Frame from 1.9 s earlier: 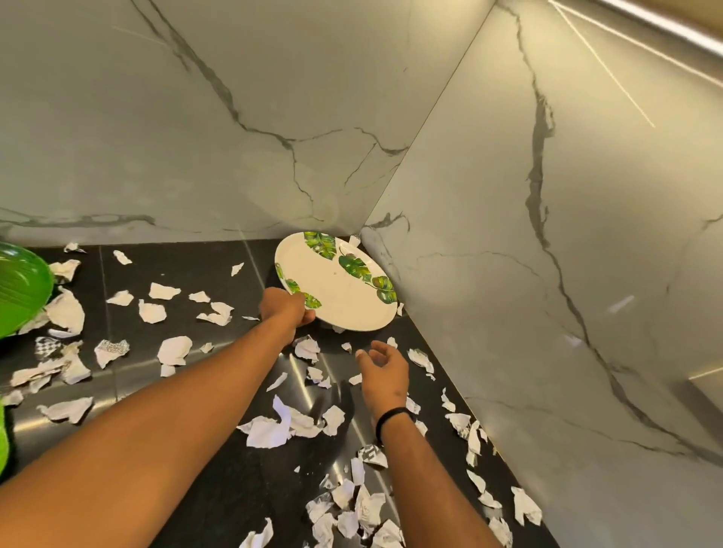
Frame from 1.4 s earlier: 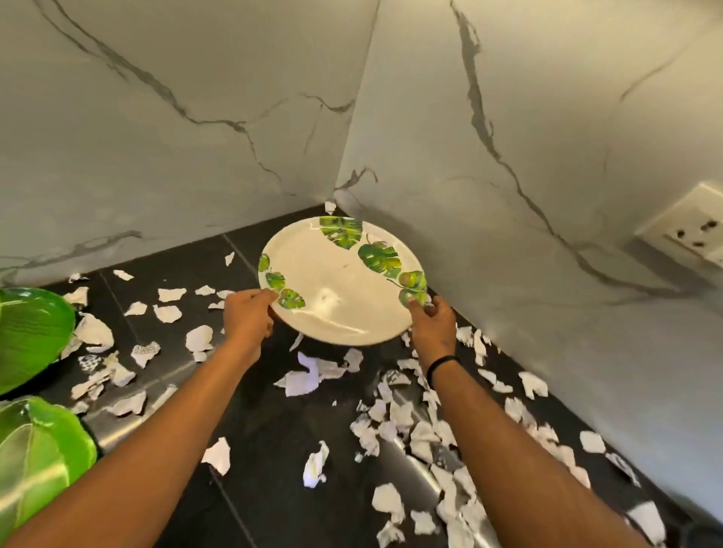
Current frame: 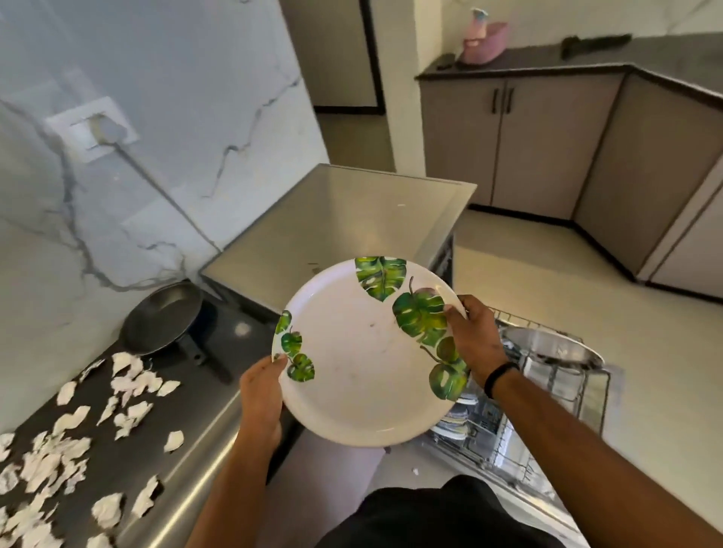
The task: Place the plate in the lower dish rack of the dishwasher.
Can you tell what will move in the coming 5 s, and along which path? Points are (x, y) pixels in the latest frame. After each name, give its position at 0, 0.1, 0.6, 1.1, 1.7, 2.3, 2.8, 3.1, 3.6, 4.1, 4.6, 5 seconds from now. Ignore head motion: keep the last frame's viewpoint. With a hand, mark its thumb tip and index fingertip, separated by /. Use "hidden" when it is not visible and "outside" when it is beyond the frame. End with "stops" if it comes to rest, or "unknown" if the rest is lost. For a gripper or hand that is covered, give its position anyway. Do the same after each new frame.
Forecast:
white plate with green leaf print: (371, 350) (410, 348) (538, 352) (550, 333) (550, 356) (553, 351) (553, 337) (553, 336) (555, 328) (551, 349) (552, 349) (551, 343)
left hand: (287, 361)/(300, 363) (327, 357)/(339, 358) (454, 314)/(465, 325) (462, 301)/(488, 315) (499, 340)/(508, 343) (508, 332)/(512, 333) (511, 321)/(512, 328) (497, 324)/(492, 316) (513, 300)/(509, 311) (508, 330)/(505, 336) (511, 328)/(507, 334) (498, 322)/(510, 335)
right hand: (448, 308)/(443, 309) (490, 314)/(484, 314) (618, 377)/(615, 369) (605, 380)/(598, 372) (590, 379)/(590, 381) (589, 371)/(595, 376) (595, 354)/(590, 350) (597, 354)/(592, 350) (604, 346)/(592, 343) (593, 359)/(588, 362) (596, 361)/(588, 364) (597, 367)/(586, 363)

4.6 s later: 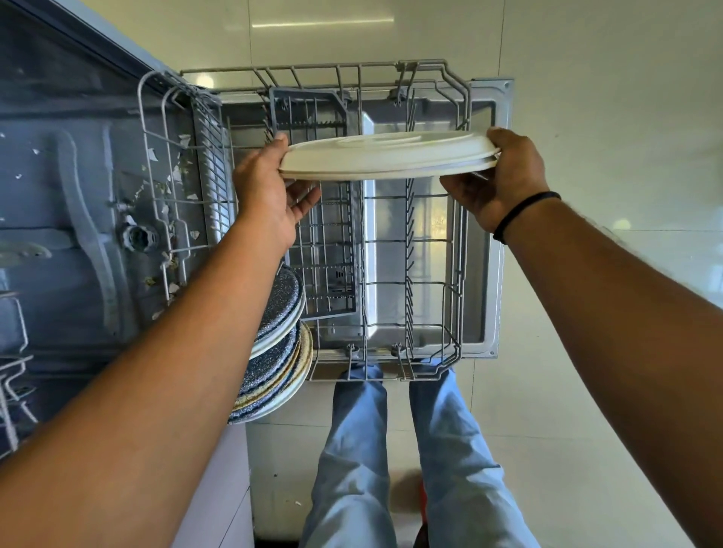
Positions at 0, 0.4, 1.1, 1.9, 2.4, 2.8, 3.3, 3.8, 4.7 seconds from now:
white plate with green leaf print: (387, 171) (381, 153) (379, 165) (371, 157) (369, 169) (356, 187) (356, 198) stops
left hand: (284, 139)/(290, 152) (248, 136)/(294, 154) (254, 187)/(270, 177) (253, 156)/(269, 144) (252, 166)/(266, 170) (247, 204)/(258, 202) (253, 178)/(271, 190) (258, 199)/(268, 200) (259, 194)/(270, 193)
right hand: (483, 135)/(467, 143) (486, 151)/(464, 147) (481, 153)/(473, 150) (491, 152)/(456, 145) (475, 170)/(460, 160) (459, 163)/(462, 162) (453, 204)/(446, 207) (463, 214)/(458, 209) (476, 230)/(468, 218)

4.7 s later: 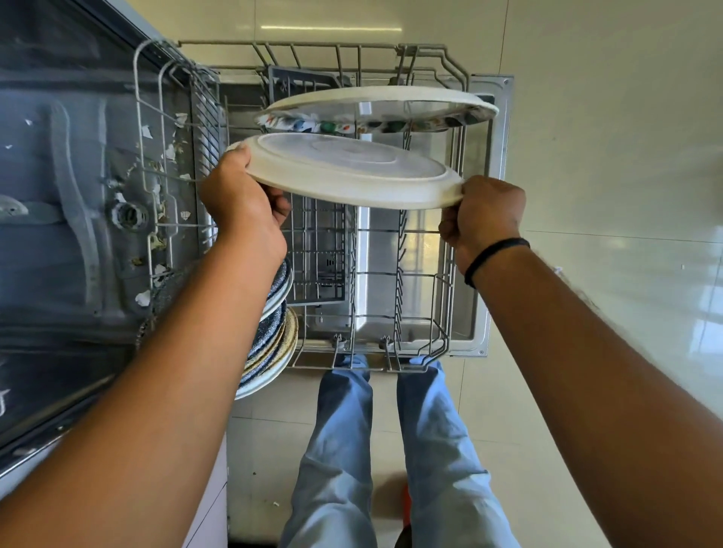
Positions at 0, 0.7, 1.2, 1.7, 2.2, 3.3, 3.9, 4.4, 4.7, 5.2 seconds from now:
white plate with green leaf print: (348, 171) (378, 179) (375, 161) (377, 132) (376, 83) (371, 106) (373, 108) (375, 84) (388, 85) (384, 20)
white plate with multicolored floral rim: (376, 110) (376, 110) (376, 110) (376, 110) hidden (374, 80) (375, 72) (373, 48) (368, 66) (376, 43)
left hand: (248, 157)/(259, 156) (284, 178)/(296, 184) (289, 147)/(302, 153) (249, 134)/(312, 153) (270, 122)/(277, 136) (254, 86)/(250, 105) (265, 70)/(295, 104) (299, 145)/(306, 135) (277, 67)/(286, 107) (317, 100)/(327, 102)
right hand: (469, 210)/(460, 195) (492, 202)/(489, 182) (498, 157)/(498, 156) (503, 140)/(499, 142) (486, 67)/(486, 57) (496, 140)/(476, 83) (486, 128)/(470, 91) (436, 55)/(453, 59) (444, 70)/(449, 64) (478, 29)/(483, 49)

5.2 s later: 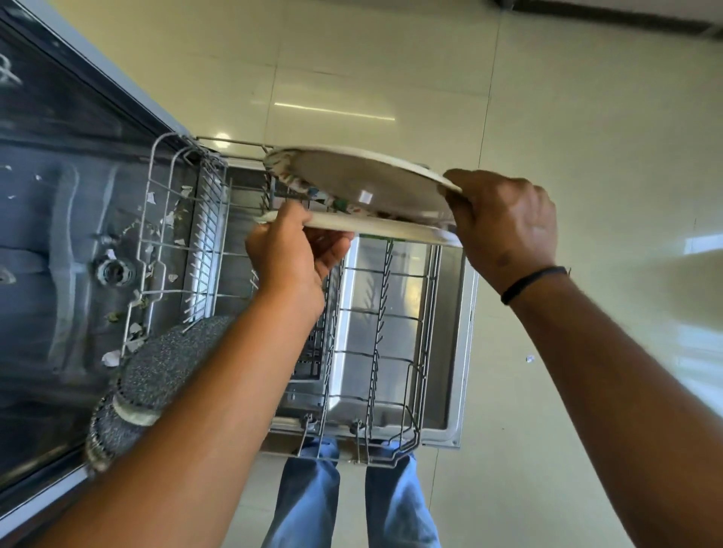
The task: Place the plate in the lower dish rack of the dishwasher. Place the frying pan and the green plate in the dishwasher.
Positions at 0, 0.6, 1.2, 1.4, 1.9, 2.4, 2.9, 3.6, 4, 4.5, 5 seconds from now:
white plate with green leaf print: (361, 227) (359, 245) (346, 242) (340, 232) (347, 218) (346, 215) (364, 229) stops
white plate with multicolored floral rim: (365, 185) (373, 169) (347, 206) (343, 204) (348, 192) (348, 174) (336, 161) (364, 167) stops
left hand: (311, 216)/(319, 219) (306, 242)/(309, 238) (301, 229)/(306, 228) (289, 214)/(300, 216) (269, 176)/(296, 189) (248, 195)/(265, 221) (260, 238)/(266, 242) outside unknown
right hand: (450, 180)/(455, 192) (462, 175)/(461, 180) (414, 218)/(406, 209) (378, 221)/(388, 219) (387, 199)/(398, 228) (368, 193)/(397, 154) (360, 183)/(393, 126) unknown

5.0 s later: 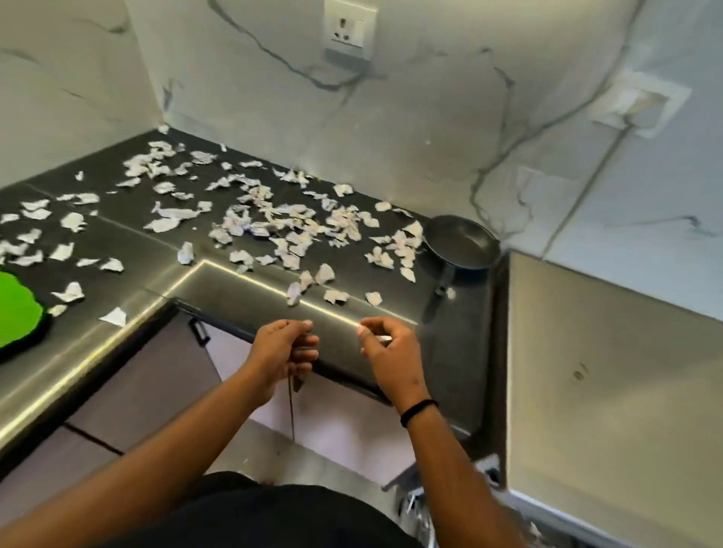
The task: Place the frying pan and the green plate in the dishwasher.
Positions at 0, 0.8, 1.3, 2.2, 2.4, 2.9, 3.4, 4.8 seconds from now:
blue and black frying pan: (461, 243) (461, 243) (465, 240) (508, 372) (577, 496) outside outside outside
left hand: (308, 324)/(313, 331) (399, 256)/(401, 261) (425, 255)/(426, 260) (484, 296)/(493, 320) (564, 387)/(572, 416) outside outside outside
right hand: (359, 329)/(358, 327) (431, 276)/(452, 270) (452, 261)/(450, 271) (515, 483)/(515, 490) outside outside outside outside

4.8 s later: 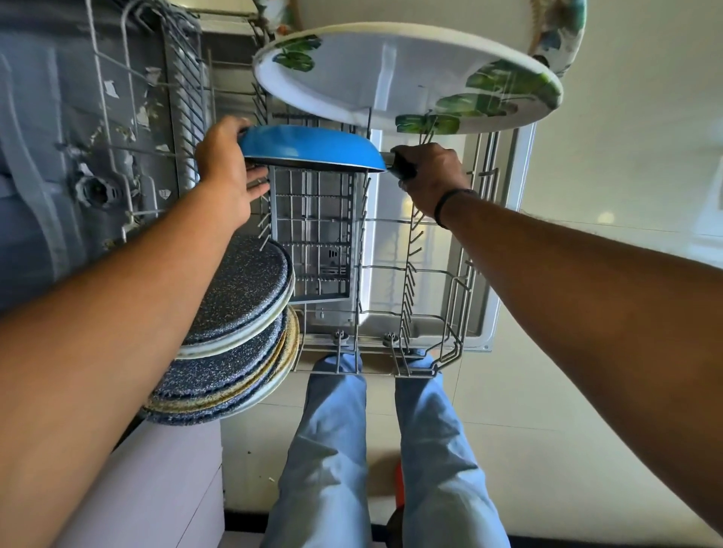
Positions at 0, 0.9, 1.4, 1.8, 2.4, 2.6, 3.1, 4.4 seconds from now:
blue and black frying pan: (313, 149) (309, 146) (291, 131) (302, 134) (289, 134) (289, 134) (289, 134) hidden
left hand: (249, 123)/(258, 131) (215, 144)/(238, 140) (217, 161)/(215, 152) (215, 134)/(242, 152) (307, 191)/(319, 197) (320, 195)/(333, 201) unknown
right hand: (409, 174)/(390, 163) (410, 199)/(392, 178) (426, 150)/(397, 133) (426, 180)/(403, 152) (406, 202)/(397, 182) (397, 205)/(380, 190) unknown

